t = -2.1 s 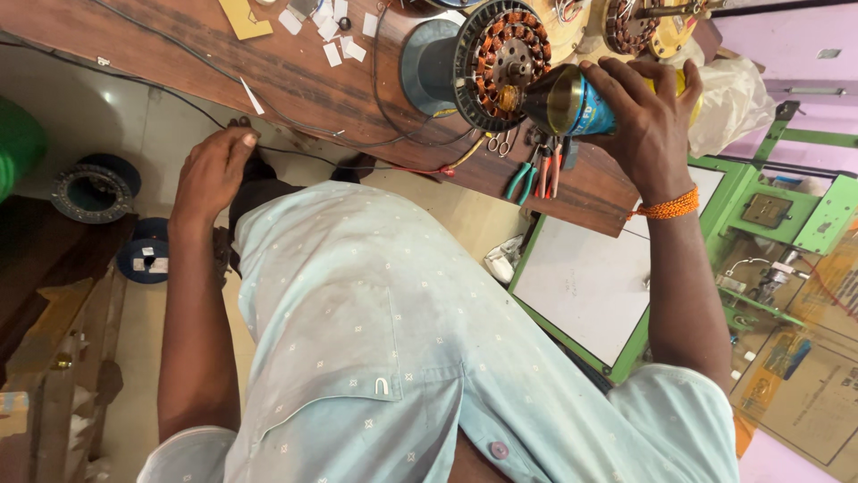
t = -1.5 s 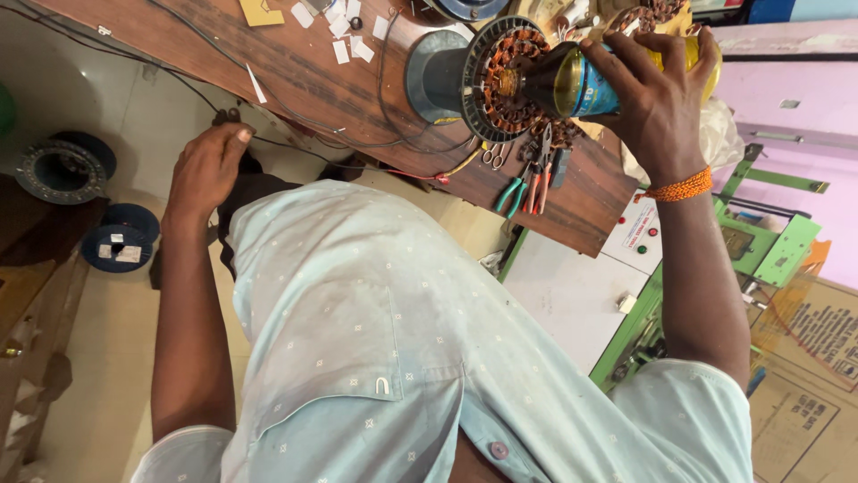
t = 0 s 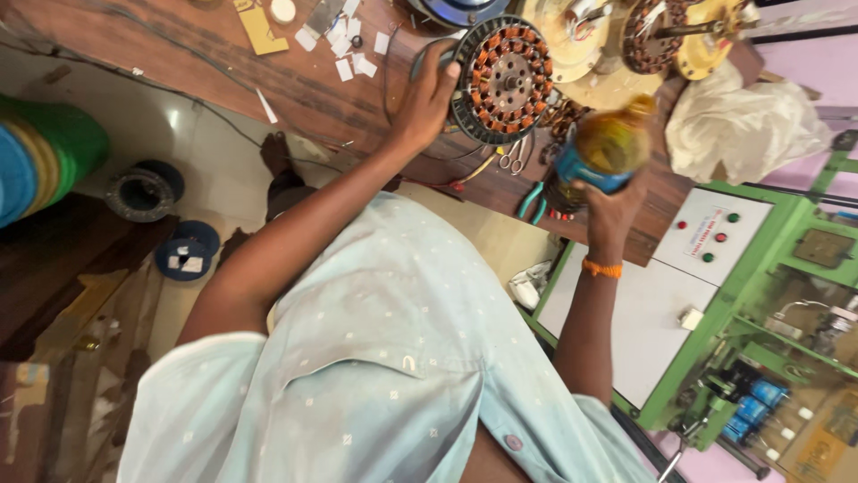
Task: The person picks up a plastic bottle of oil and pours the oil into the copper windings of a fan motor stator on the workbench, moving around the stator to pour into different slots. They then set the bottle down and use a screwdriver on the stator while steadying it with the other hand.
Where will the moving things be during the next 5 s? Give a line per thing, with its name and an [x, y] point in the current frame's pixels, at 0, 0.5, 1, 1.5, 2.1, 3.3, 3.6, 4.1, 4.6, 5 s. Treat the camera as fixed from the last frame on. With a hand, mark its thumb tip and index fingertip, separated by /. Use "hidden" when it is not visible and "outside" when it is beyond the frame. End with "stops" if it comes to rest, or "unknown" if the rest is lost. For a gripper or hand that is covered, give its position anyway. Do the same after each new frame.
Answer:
plastic oil bottle with blue label: [599, 156] [662, 129] [618, 66] [626, 54] [631, 95] [591, 182] [578, 188] [571, 181] [601, 185] [607, 172]
fan motor stator with copper windings: [505, 79] [501, 98] stops
right hand: [571, 180]/[629, 138] [615, 159]/[714, 113] [591, 106]/[615, 44] [608, 103]/[619, 38] [609, 134]/[639, 68] [564, 205]/[603, 152] [552, 215]/[586, 164] [546, 216]/[572, 158] [581, 218]/[604, 161] [587, 208]/[609, 150]

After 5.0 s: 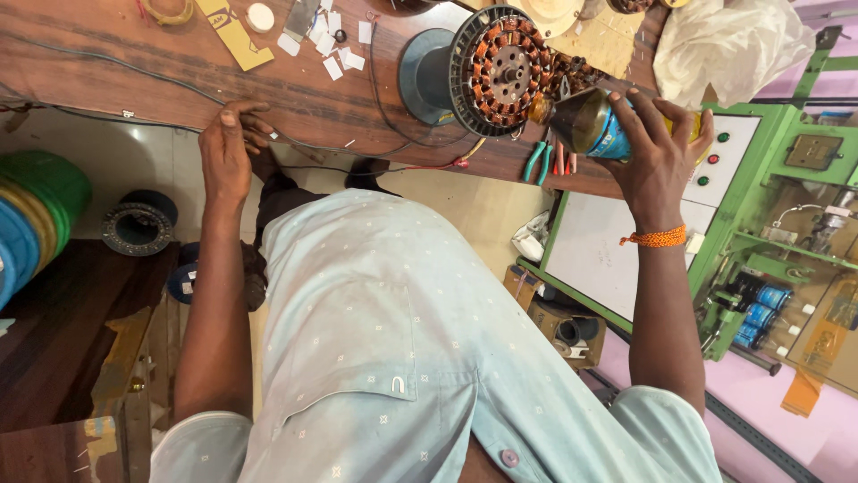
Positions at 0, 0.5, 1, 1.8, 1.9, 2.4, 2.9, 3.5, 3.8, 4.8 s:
plastic oil bottle with blue label: [614, 125] [623, 105] [636, 74] [617, 19] [615, 17] [578, 92] [527, 215] [550, 209] [583, 191] [622, 30]
fan motor stator with copper windings: [505, 71] [505, 71] [505, 71] [505, 71] [505, 71] [505, 71] [498, 77] [487, 73] [503, 66] [503, 66]
left hand: [225, 108]/[262, 106] [226, 113]/[263, 108] [227, 117]/[264, 112] [222, 133]/[259, 122] [220, 136]/[258, 125] [313, 44]/[343, 47] outside/[439, 8] [460, 6]/[433, 26] [352, 102]/[379, 119] [236, 148]/[288, 132]
right hand: [597, 163]/[614, 103] [604, 139]/[626, 88] [611, 112]/[637, 55] [604, 64]/outside [602, 63]/outside [557, 127]/[611, 68] [512, 215]/[546, 216] [540, 210]/[563, 213] [565, 192]/[603, 194] [608, 77]/[627, 16]

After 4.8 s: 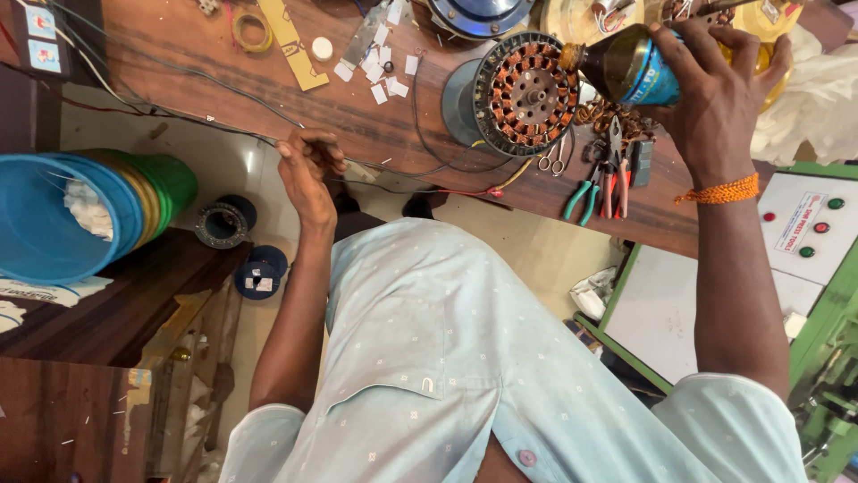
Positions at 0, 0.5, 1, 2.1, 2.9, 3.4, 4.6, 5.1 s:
plastic oil bottle with blue label: [664, 67] [671, 105] [657, 139] [666, 127] [667, 100] [663, 65] [656, 100] [639, 138]
right hand: [650, 115]/[667, 52] [649, 146]/[674, 82] [636, 178]/[657, 116] [642, 162]/[668, 106] [644, 137]/[667, 80] [649, 106]/[665, 43] [635, 141]/[660, 74] [616, 174]/[646, 109]

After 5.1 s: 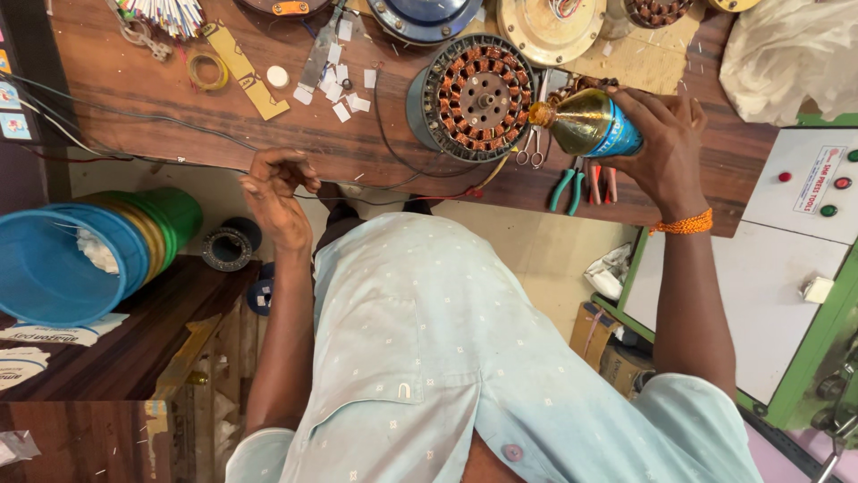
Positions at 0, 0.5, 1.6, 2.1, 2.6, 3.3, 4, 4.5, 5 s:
plastic oil bottle with blue label: [607, 125] [603, 133] [621, 64] [541, 197] [702, 199] [704, 154] stops
green-handled screwdriver: hidden hidden hidden hidden hidden [489, 116] [532, 145] [565, 168] [572, 176]
left hand: [238, 182]/[295, 158] [242, 179]/[300, 157] [236, 183]/[298, 160] [251, 175]/[313, 157] [301, 164]/[355, 158] [306, 182]/[350, 168] [312, 179]/[363, 168] [347, 131]/[381, 132] unknown
right hand: [591, 162]/[612, 93] [579, 169]/[611, 106] [618, 111]/[626, 44] [532, 229]/[572, 172] [688, 213]/[731, 226] [583, 173]/[580, 169] [499, 120]/[519, 88] [574, 166]/[581, 162] [577, 178]/[588, 170]

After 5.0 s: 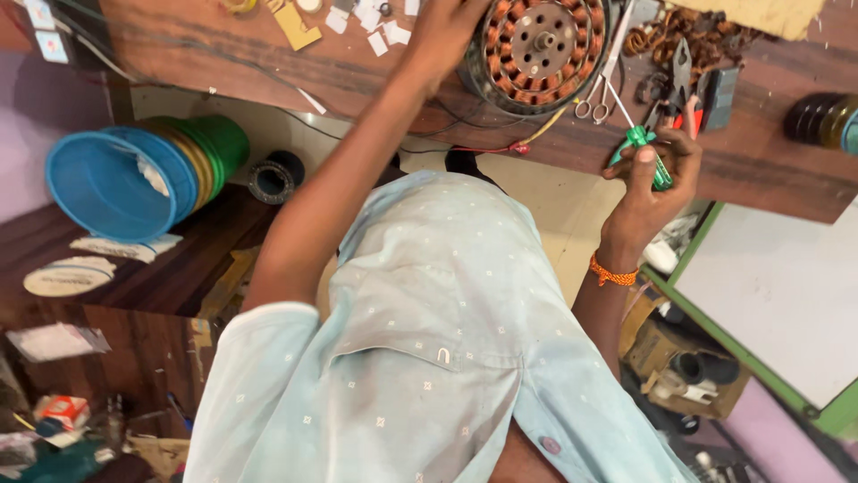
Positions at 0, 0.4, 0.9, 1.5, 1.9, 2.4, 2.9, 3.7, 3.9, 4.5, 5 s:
fan motor stator with copper windings: [529, 51] [523, 62] [523, 62] [519, 69] [523, 69] stops
green-handled screwdriver: [638, 138] [619, 155] [591, 131] [578, 114] [583, 108] [609, 95] [597, 101] [599, 93] [598, 95] [628, 114] [647, 99]
right hand: [644, 142]/[660, 133] [621, 153]/[635, 145] [596, 131]/[615, 134] [587, 112]/[606, 109] [591, 108]/[613, 101] [613, 98]/[624, 93] [607, 100]/[617, 91] [611, 93]/[620, 86] [610, 95]/[617, 87] [639, 103]/[652, 101] [675, 95]/[664, 93]

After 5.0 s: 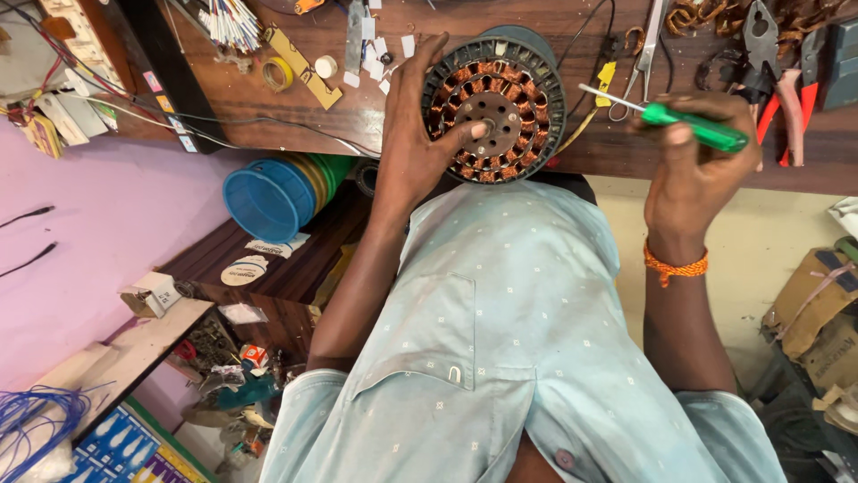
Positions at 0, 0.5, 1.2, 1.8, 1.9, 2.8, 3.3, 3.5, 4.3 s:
fan motor stator with copper windings: [489, 123] [494, 119] [499, 116] [499, 116] [499, 115] [500, 118] [497, 118] [499, 116] [483, 97]
green-handled screwdriver: [664, 115] [585, 133] [560, 129] [608, 69] [612, 67] [607, 71] [684, 94] [677, 99] [646, 102]
left hand: [487, 132]/[441, 35] [489, 125]/[446, 38] [501, 120]/[440, 28] [501, 119]/[439, 28] [500, 120]/[439, 27] [499, 123]/[468, 46] [508, 142]/[489, 79] [503, 136]/[489, 77] [478, 116]/[487, 45]
right hand: [670, 125]/[677, 111] [576, 136]/[603, 127] [554, 130]/[566, 123] [606, 75]/[613, 62] [605, 72]/[613, 59] [606, 75]/[624, 67] [685, 90]/[705, 89] [677, 96]/[693, 96] [654, 99]/[660, 95]

